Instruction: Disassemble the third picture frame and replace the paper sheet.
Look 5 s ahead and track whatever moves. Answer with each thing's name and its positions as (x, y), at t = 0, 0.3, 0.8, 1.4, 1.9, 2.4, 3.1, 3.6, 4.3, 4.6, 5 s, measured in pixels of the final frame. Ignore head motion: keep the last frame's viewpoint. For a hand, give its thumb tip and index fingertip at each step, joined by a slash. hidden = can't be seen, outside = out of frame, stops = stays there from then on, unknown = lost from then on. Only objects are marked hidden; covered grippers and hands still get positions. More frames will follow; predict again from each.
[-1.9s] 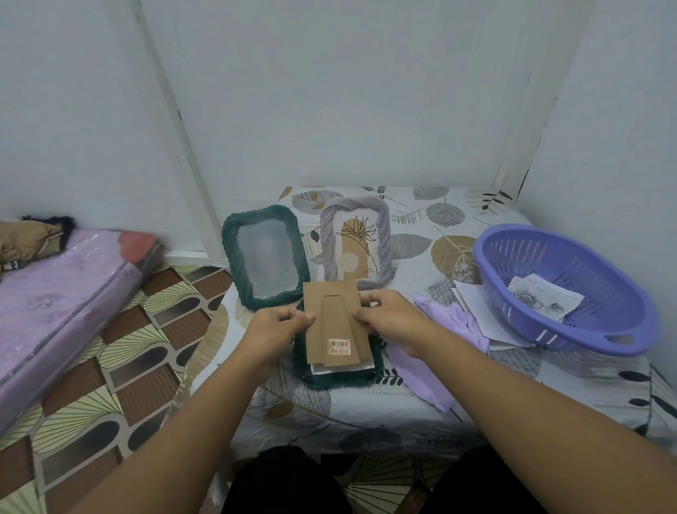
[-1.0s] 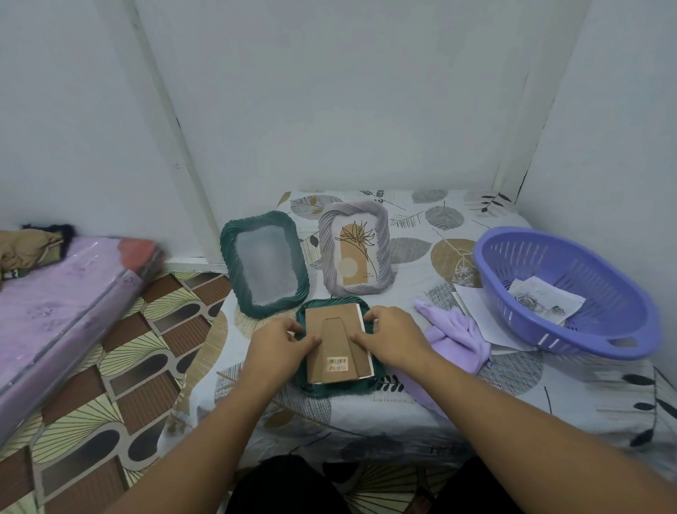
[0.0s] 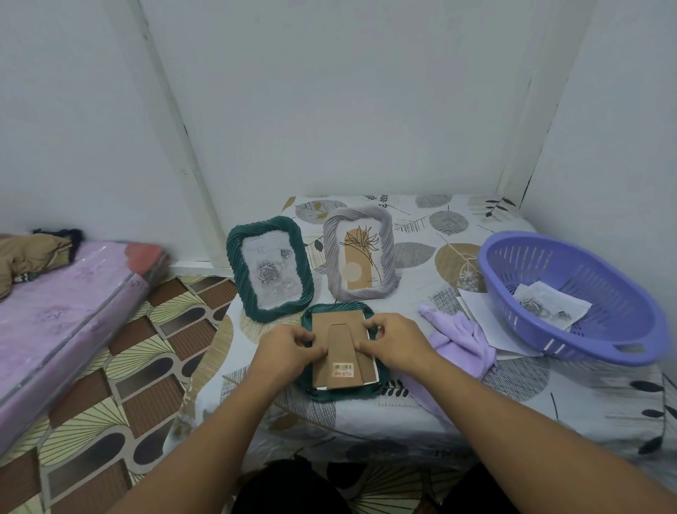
left hand: (326, 343)/(312, 336) (320, 332)/(310, 340) (318, 323)/(302, 310) (318, 323)/(306, 308) (318, 323)/(307, 311) (318, 324)/(308, 310) (318, 323)/(310, 310) (319, 323)/(311, 313) (317, 375)/(311, 372) (321, 395)/(315, 389) (318, 389)/(314, 393)
right hand: (356, 341)/(362, 325) (356, 344)/(371, 316) (356, 346)/(361, 317) (355, 351)/(367, 311) (354, 350)/(367, 313) (352, 349)/(366, 313) (350, 350)/(358, 319) (353, 324)/(346, 300) (325, 370)/(328, 337) stops

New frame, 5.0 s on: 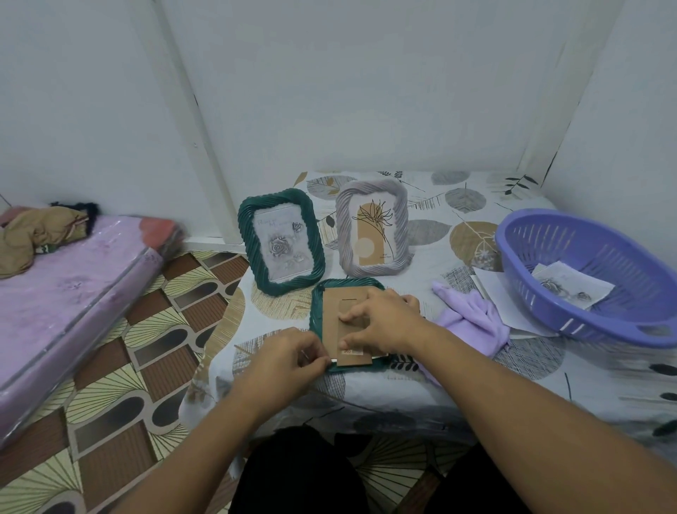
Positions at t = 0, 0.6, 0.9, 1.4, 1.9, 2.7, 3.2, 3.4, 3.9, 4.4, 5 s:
brown cardboard frame backing: (346, 325) (345, 325) (347, 324) (351, 325) (352, 326) (352, 325) (353, 326) (353, 324) (353, 311) stops
left hand: (329, 360)/(324, 364) (324, 344)/(314, 346) (346, 324)/(346, 311) (349, 337)/(349, 320) (350, 336)/(350, 321) (352, 335)/(350, 320) (351, 335)/(350, 319) (351, 333)/(351, 316) (375, 346)/(374, 331) (378, 356)/(376, 348) (376, 356)/(374, 350)
right hand: (335, 342)/(339, 313) (335, 344)/(338, 315) (337, 339)/(337, 317) (366, 341)/(365, 333) (378, 355)/(376, 338) (380, 357)/(385, 351) (379, 356)/(378, 351) (384, 325)/(377, 324) (377, 352)/(381, 349) (389, 359)/(381, 357) (384, 359)/(387, 357)

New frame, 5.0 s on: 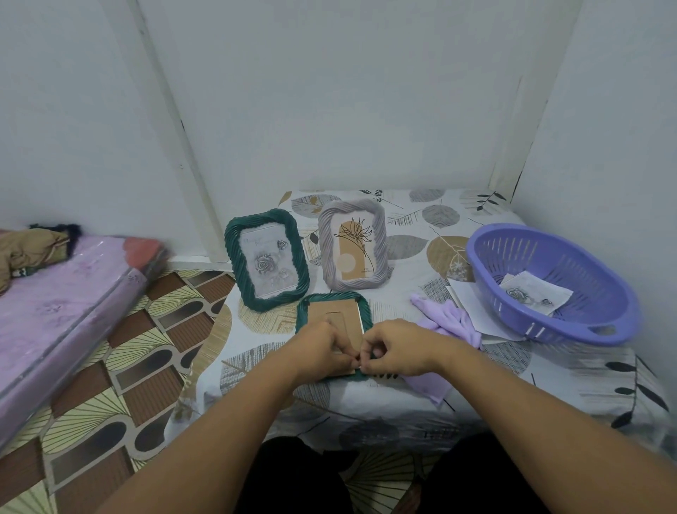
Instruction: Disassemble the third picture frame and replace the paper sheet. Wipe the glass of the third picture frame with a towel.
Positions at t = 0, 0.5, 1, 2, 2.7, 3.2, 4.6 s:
green twisted-edge picture frame: (335, 335) (335, 335) (337, 337) (337, 311) (321, 306) (345, 323) (346, 340)
lilac towel: (444, 326) (444, 326) (444, 326) (444, 326) (444, 326) (444, 326) (388, 323)
left hand: (359, 366)/(357, 360) (358, 365)/(357, 360) (316, 322)/(309, 312) (328, 274)/(323, 295) (290, 290)/(296, 295) (312, 321)/(310, 331) (318, 326)/(308, 313)
right hand: (366, 368)/(369, 366) (362, 365)/(367, 360) (371, 324)/(373, 318) (353, 282)/(343, 287) (356, 289)/(358, 286) (369, 302)/(362, 311) (354, 302)/(358, 303)

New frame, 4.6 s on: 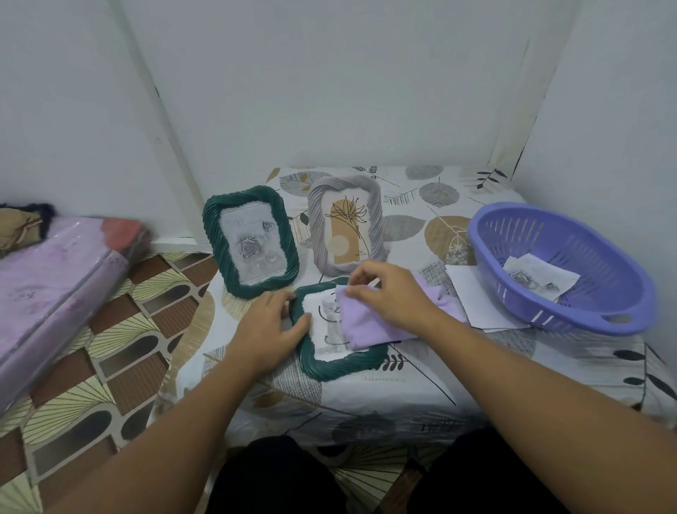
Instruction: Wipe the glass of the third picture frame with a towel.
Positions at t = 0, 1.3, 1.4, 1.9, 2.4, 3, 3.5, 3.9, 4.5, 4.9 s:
lilac towel: (389, 321) (361, 302) (362, 300) (362, 304) (362, 302) (361, 315) (365, 310) (368, 312) (366, 311) (369, 296)
right hand: (348, 288)/(352, 290) (320, 299)/(316, 297) (317, 302)/(313, 301) (319, 309)/(316, 307) (319, 301)/(317, 301) (326, 317)/(321, 316) (324, 313)/(320, 312) (326, 318)/(321, 317) (351, 290)/(345, 286) (335, 285)/(329, 286)

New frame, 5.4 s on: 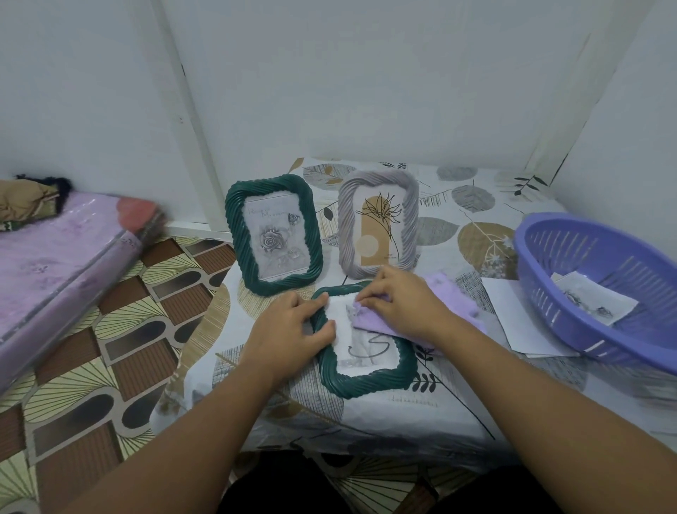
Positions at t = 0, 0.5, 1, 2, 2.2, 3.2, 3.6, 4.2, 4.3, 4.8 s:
lilac towel: (414, 309) (417, 305) (415, 309) (425, 317) (424, 311) (430, 321) (429, 323) (427, 319) (427, 317) (429, 325)
right hand: (360, 297)/(354, 298) (356, 291)/(351, 289) (358, 296)/(352, 295) (374, 300)/(369, 302) (373, 291)/(368, 294) (375, 309)/(371, 310) (369, 313)/(366, 312) (371, 305)/(367, 306) (369, 305)/(364, 305) (367, 319)/(363, 318)

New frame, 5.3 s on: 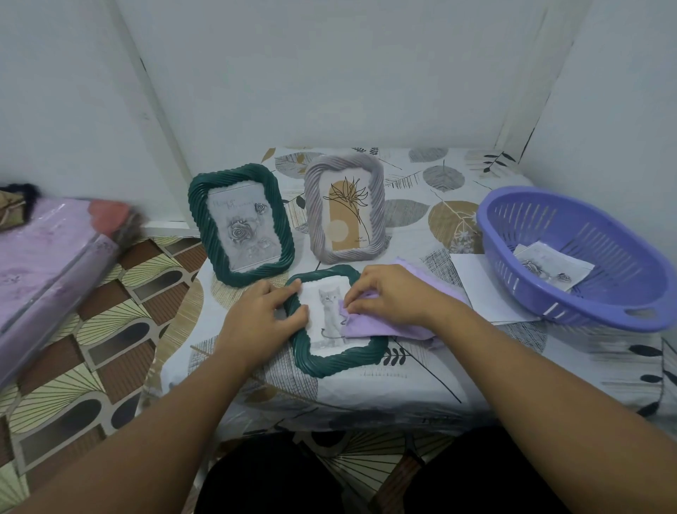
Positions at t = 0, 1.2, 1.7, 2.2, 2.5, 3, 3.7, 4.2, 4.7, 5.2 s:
lilac towel: (403, 308) (403, 308) (405, 310) (406, 310) (406, 319) (405, 311) (404, 309) (406, 321) stops
right hand: (347, 306)/(344, 306) (347, 305)/(343, 305) (348, 312)/(344, 312) (351, 307)/(349, 308) (356, 314)/(354, 314) (342, 311)/(339, 310) (343, 311)/(338, 309) (354, 325)/(350, 323) (357, 319)/(354, 318) (356, 325)/(352, 325)

